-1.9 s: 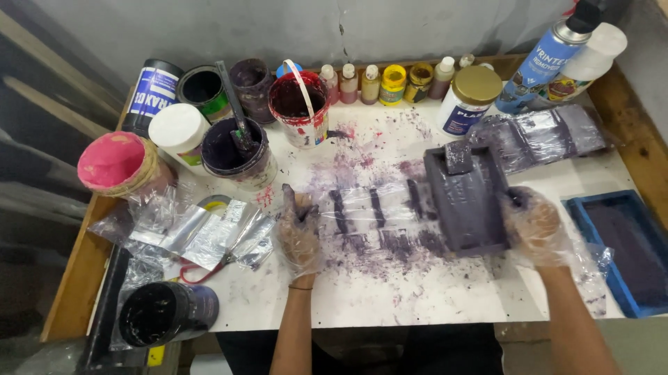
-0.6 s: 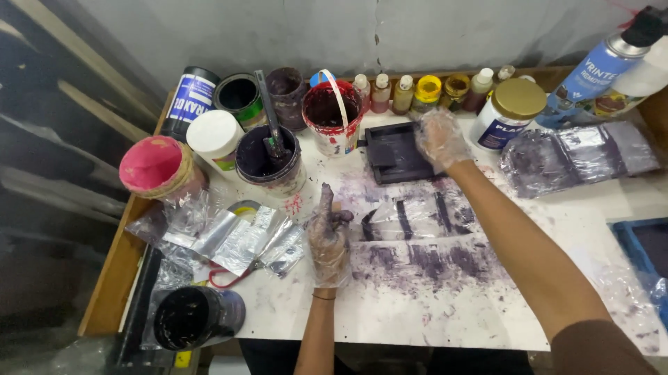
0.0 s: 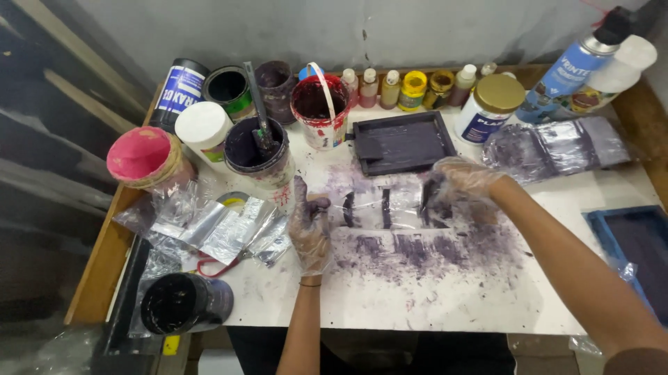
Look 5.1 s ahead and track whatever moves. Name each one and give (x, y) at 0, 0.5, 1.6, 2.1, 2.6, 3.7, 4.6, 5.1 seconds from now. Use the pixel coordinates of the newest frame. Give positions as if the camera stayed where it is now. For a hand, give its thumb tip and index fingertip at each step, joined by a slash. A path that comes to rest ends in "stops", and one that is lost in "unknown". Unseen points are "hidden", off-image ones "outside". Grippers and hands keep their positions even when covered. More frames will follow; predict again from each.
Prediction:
plastic strip printed with dark purple bands: (394, 207) (417, 213) (524, 156) (528, 154) (530, 153) (538, 148) stops
left hand: (321, 209)/(297, 179) (350, 211)/(330, 184) (505, 155)/(492, 143) (504, 170)/(489, 140) (499, 187)/(506, 150) (339, 212)/(359, 205) (285, 246)/(283, 238) (279, 234)/(290, 218)
right hand: (439, 208)/(436, 186) (484, 197)/(477, 185) (622, 130)/(628, 118) (638, 124)/(633, 105) (644, 138)/(645, 150) (364, 245)/(359, 236) (261, 210)/(250, 197) (254, 224)/(251, 216)

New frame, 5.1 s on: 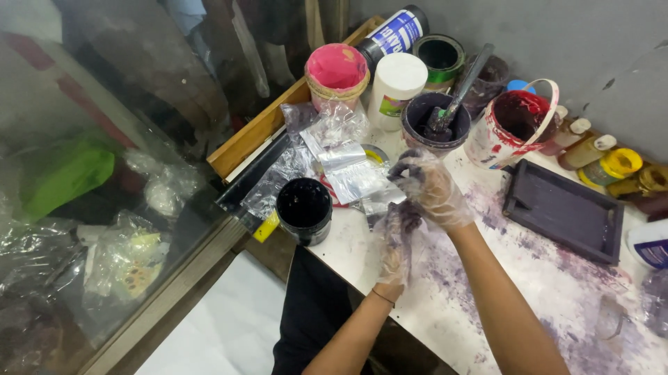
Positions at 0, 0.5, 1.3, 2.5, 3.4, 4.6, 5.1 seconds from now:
dark ink-stained screen printing frame: (564, 211) (564, 211) (564, 211) (564, 211) (564, 211) (507, 245) (486, 243)
clear plastic strip: (384, 198) (401, 208) (527, 261) (615, 284) (641, 287) (647, 279) (647, 279)
left hand: (391, 208)/(404, 200) (371, 197)/(411, 194) (430, 217)/(422, 209) (443, 234)/(451, 202) (453, 226)/(445, 197) (450, 221)/(443, 192) (452, 221)/(446, 194)
right hand: (388, 186)/(389, 178) (416, 211)/(412, 203) (534, 292)/(526, 280) (597, 322)/(610, 298) (644, 336)/(636, 333) (477, 316)/(479, 269) (447, 296)/(449, 272)

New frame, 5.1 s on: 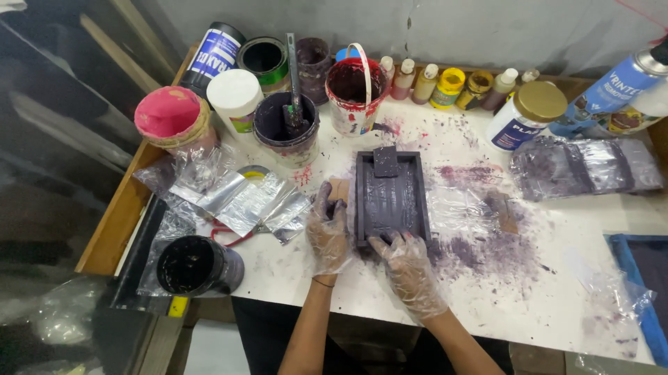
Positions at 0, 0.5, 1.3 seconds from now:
small dark squeegee card: (385, 161) (385, 161) (384, 206)
left hand: (340, 203)/(325, 182) (363, 208)/(359, 190) (366, 222)/(368, 196)
right hand: (381, 263)/(373, 242) (386, 257)/(378, 223) (396, 207)/(390, 208)

